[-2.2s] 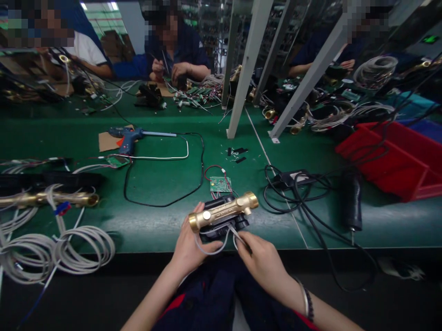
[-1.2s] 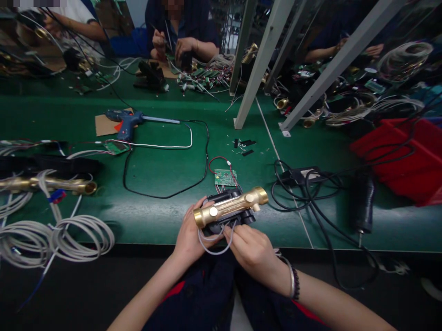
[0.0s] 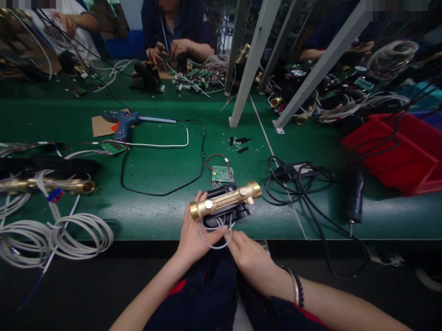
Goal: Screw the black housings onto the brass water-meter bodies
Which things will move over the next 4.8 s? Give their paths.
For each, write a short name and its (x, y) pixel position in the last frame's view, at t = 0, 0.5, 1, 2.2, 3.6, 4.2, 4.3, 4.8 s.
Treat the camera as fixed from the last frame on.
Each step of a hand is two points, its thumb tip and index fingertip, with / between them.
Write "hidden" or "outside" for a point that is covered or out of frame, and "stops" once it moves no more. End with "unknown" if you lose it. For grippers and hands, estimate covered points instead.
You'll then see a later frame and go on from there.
brass water meter with black housing and cables: (224, 205) (224, 205) (225, 203) (230, 204) (229, 207) (232, 211) (231, 210) (229, 208)
right hand: (235, 244)/(222, 233) (230, 232)/(219, 221) (232, 227)/(221, 219) (228, 232)/(220, 230) (253, 229)/(245, 235) (227, 181)/(216, 171) (226, 182)/(216, 172) (251, 141)/(247, 141)

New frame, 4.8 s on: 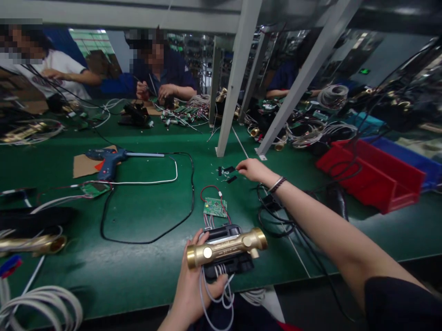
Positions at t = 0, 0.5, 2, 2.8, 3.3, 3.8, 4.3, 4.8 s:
brass water meter with black housing and cables: (225, 250) (224, 247) (222, 250) (227, 248) (224, 245) (215, 245) (215, 246) (221, 245)
black electric screwdriver: (338, 202) (338, 202) (338, 202) (338, 202) (338, 202) (338, 202) (361, 220) outside
left hand: (217, 272)/(208, 236) (215, 269)/(208, 235) (220, 275)/(222, 270) stops
right hand: (239, 171)/(235, 171) (235, 186)/(232, 182) (253, 243)/(243, 243) (246, 209)/(246, 210) (231, 271)/(224, 268) (237, 290)/(227, 276) (352, 212)/(354, 211) outside

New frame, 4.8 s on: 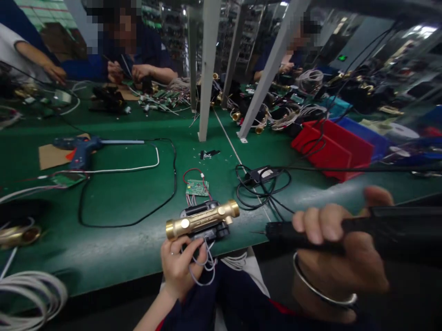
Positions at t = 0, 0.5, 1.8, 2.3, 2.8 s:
black electric screwdriver: (366, 234) (272, 217) (248, 251) (269, 241) (289, 232)
left hand: (200, 242)/(201, 241) (200, 244)/(202, 241) (180, 266)/(192, 257) (194, 158)/(192, 157) (180, 179)/(182, 182)
right hand: (354, 234)/(377, 194) (218, 222)/(229, 199) (189, 251)/(183, 216) unknown

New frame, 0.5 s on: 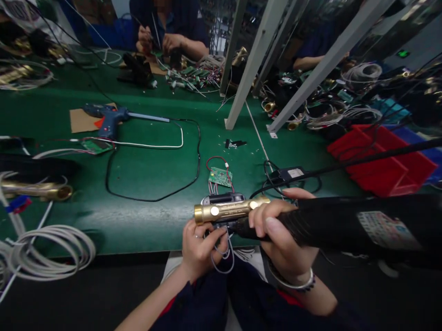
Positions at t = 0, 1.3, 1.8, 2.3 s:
black electric screwdriver: (345, 225) (303, 256) (328, 250) (352, 245)
left hand: (222, 232)/(225, 230) (203, 250)/(216, 244) (218, 145)/(217, 142) (213, 164)/(213, 166)
right hand: (266, 217)/(288, 195) (225, 240)/(229, 204) unknown

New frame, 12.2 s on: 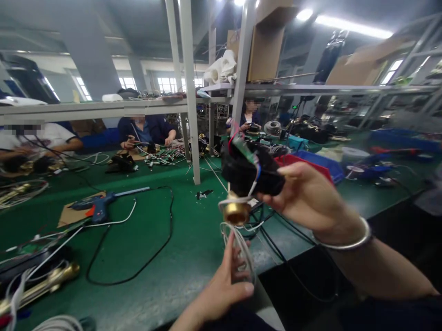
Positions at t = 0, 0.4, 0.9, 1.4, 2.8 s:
brass water meter with black housing and cables: (247, 179) (206, 240) (200, 242) (193, 241) (192, 251)
left hand: (248, 293)/(237, 235) (187, 278)/(192, 283) (192, 242)/(185, 227) (173, 240)/(174, 239) (174, 239)/(176, 237)
right hand: (261, 183)/(254, 184) (217, 251)/(216, 241) (208, 266)/(210, 253) (207, 259)/(205, 262) (225, 239)/(218, 237)

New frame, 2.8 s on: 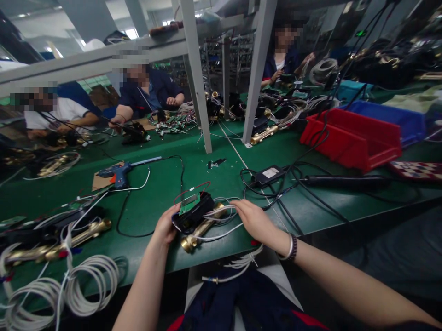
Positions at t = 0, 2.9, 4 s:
brass water meter with black housing and cables: (199, 219) (204, 230) (273, 214)
left hand: (183, 207)/(184, 204) (161, 205)/(162, 204) (221, 238)/(226, 224)
right hand: (232, 210)/(226, 207) (210, 228)/(217, 233) (274, 205)/(269, 198)

